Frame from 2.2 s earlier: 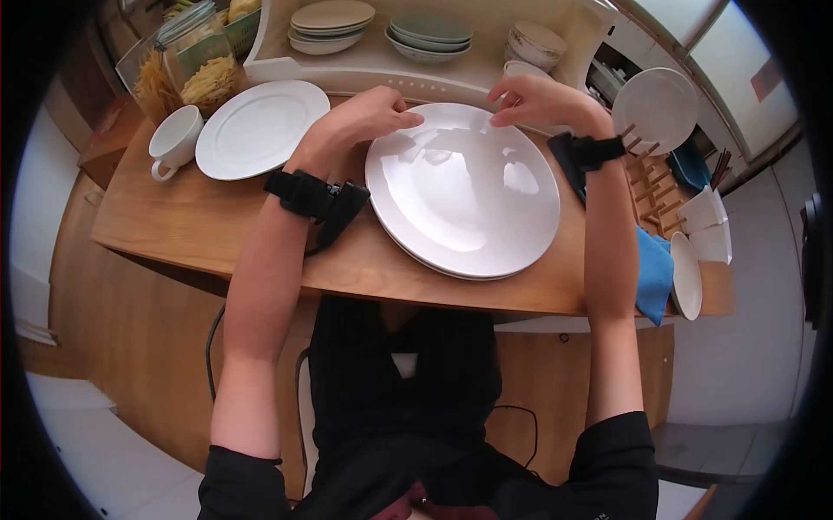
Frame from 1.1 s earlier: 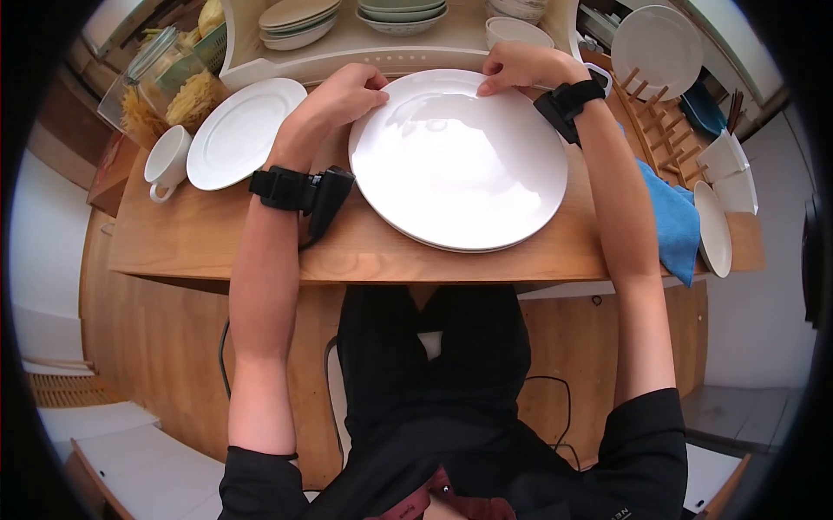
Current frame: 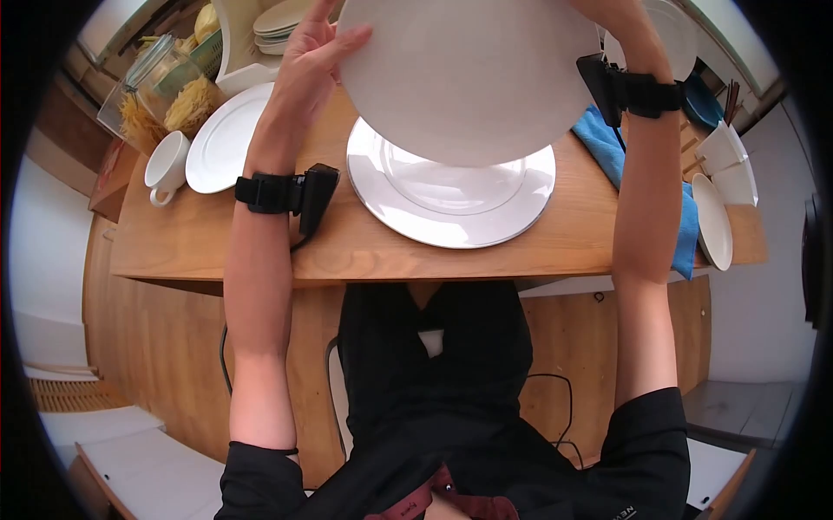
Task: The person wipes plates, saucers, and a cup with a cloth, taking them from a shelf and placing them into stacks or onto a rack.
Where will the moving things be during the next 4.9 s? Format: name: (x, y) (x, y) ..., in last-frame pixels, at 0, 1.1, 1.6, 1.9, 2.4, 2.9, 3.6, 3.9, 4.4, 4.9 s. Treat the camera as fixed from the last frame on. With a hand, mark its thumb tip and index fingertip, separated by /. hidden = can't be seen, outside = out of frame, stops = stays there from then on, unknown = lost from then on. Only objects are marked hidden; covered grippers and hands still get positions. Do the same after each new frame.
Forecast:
large plain white plate: (466, 62) (461, 64) (440, 71) (421, 61) (410, 51) outside (663, 31) (659, 47) (658, 57) (657, 55)
left hand: (366, 17)/outside (318, 43)/(357, 3) (320, 55)/(372, 30) (341, 65)/(406, 26) (352, 69)/(435, 29) (414, 70)/(435, 76) (417, 77)/(429, 79) (419, 79)/(429, 81) (421, 86)/(430, 86) (412, 81)/(419, 83)

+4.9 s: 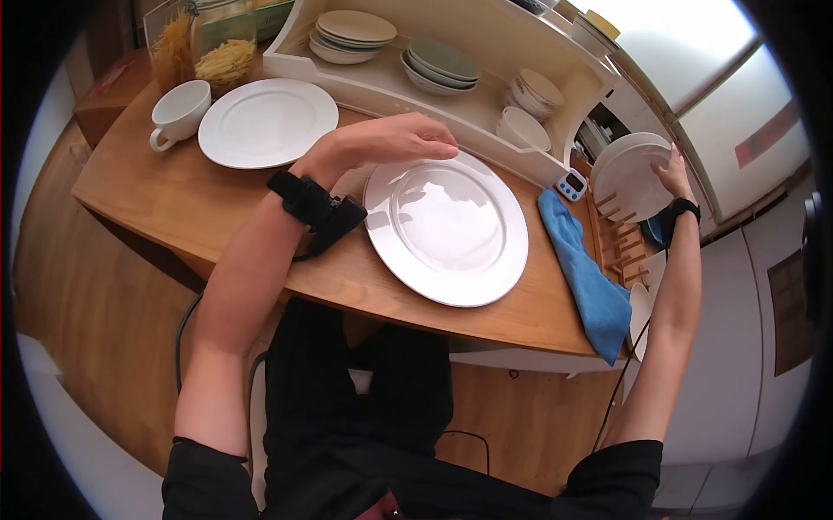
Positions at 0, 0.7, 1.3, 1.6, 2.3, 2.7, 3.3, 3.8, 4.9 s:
large white plate with silver rim lines: (446, 226) (446, 226) (451, 226) (452, 228) (460, 209) (511, 178) (510, 140) (466, 135) (450, 117)
blue cloth: (588, 277) (588, 277) (588, 277) (588, 277) (588, 277) (588, 277) (588, 277) (588, 277) (435, 169)
left hand: (456, 152)/(452, 153) (437, 143)/(425, 145) (429, 143)/(408, 148) (430, 146)/(411, 148) (423, 123)/(433, 111) (434, 67)/(448, 58) (471, 109)/(477, 95) (467, 110)/(481, 85) (445, 66)/(463, 87)
right hand: (655, 163)/(675, 142) (583, 122)/(583, 99) (477, 178)/(486, 171) (479, 177)/(491, 172) (492, 165)/(502, 153) (549, 117)/(564, 103) (579, 105)/(587, 105) (557, 237)/(560, 216) (431, 153)/(433, 127)

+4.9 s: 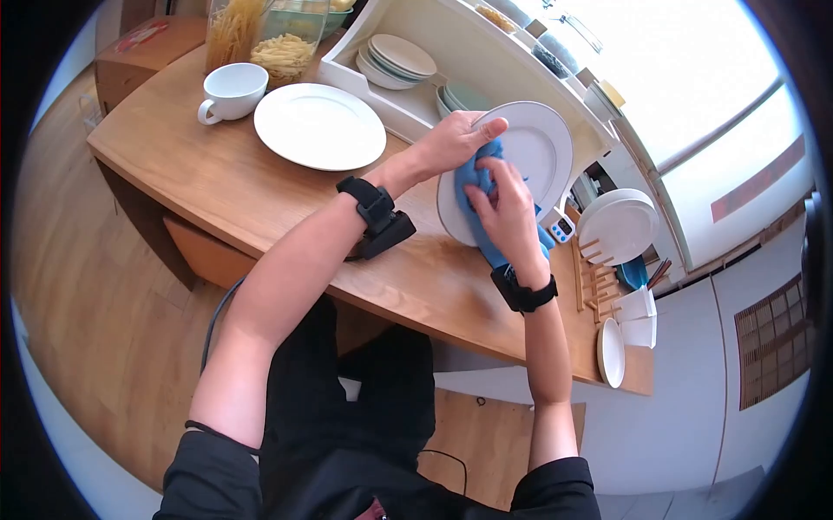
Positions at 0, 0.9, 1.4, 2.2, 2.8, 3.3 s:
large white plate with silver rim lines: (513, 166) (511, 182) (511, 179) (524, 187) (548, 200) (660, 214)
blue cloth: (482, 201) (547, 220) (530, 258) (571, 303) stops
left hand: (508, 124)/(508, 140) (514, 141)/(515, 142) (508, 141)/(509, 139) (519, 151)/(520, 147) (533, 158)/(529, 153) (533, 146)/(532, 149)
right hand: (476, 188)/(482, 168) (562, 161)/(572, 151) (480, 250)/(482, 235) (601, 201)/(628, 169) (588, 180)/(589, 166) (689, 205)/(693, 191)

